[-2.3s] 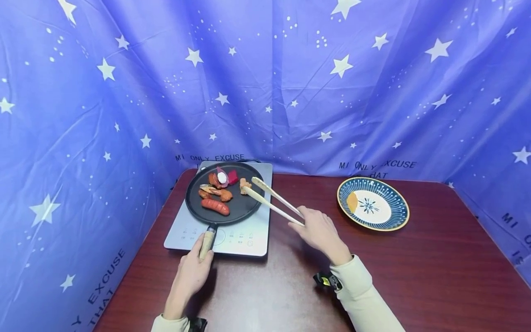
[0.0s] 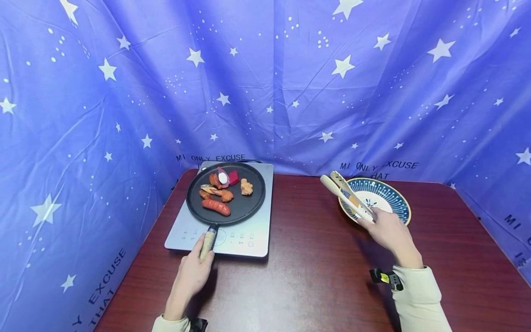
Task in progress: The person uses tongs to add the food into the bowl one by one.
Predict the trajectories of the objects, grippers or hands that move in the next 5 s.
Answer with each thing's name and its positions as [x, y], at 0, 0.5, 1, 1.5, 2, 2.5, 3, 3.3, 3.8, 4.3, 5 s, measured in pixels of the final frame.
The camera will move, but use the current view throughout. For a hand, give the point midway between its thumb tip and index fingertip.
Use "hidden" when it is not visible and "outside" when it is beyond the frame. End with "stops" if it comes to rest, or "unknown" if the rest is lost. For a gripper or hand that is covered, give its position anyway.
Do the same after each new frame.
cream and metal tongs: [349, 198] [361, 207] [370, 212] [378, 214] [386, 215] [382, 213] [384, 214] [381, 213] [376, 212] stops
flat yellow food slice: [353, 201] [353, 201] [353, 201] [356, 200] [363, 200] [364, 198] [365, 197] [361, 197] [352, 194] [353, 189] [352, 187]
right hand: [373, 222] [384, 231] [396, 234] [402, 235] [413, 235] [407, 234] [409, 235] [408, 236] [401, 234] stops

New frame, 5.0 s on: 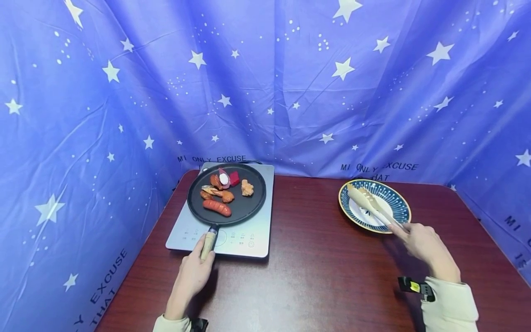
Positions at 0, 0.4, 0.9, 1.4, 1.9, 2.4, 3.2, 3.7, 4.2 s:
cream and metal tongs: [377, 211] [377, 211] [371, 209] [358, 204] [346, 199] [338, 198] [321, 195] [308, 194] [296, 194]
flat yellow food slice: [352, 188] [350, 186] [344, 184] [331, 180] [320, 176] [312, 174] [294, 171] [281, 173] [268, 174]
right hand: [403, 233] [403, 233] [397, 232] [385, 227] [373, 223] [366, 221] [347, 218] [332, 217] [318, 213]

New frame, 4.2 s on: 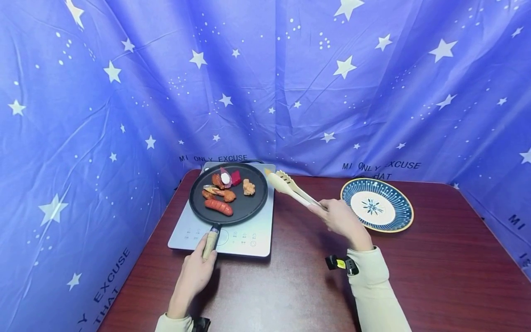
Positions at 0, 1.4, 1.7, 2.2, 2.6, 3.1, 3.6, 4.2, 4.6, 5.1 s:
cream and metal tongs: [297, 194] [279, 188] [277, 188] [272, 190] [269, 192] [267, 192] [267, 191] stops
flat yellow food slice: [270, 173] [257, 174] [256, 176] [251, 179] [249, 182] stops
pale fried chicken nugget: [249, 187] [249, 187] [249, 187] [246, 189] [241, 192] stops
right hand: [320, 212] [302, 205] [299, 204] [295, 207] [291, 208] [289, 209] [289, 207] [288, 205] stops

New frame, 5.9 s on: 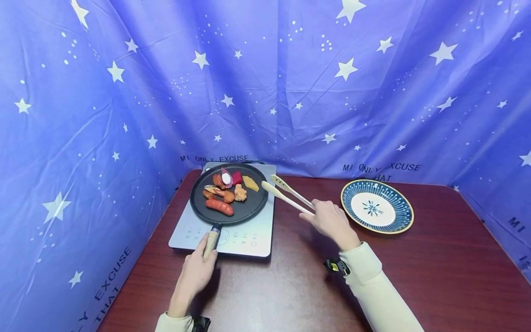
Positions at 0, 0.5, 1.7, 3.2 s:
cream and metal tongs: [290, 196] [306, 201] [356, 207] [390, 221]
right hand: [314, 216] [329, 221] [379, 234] [415, 250]

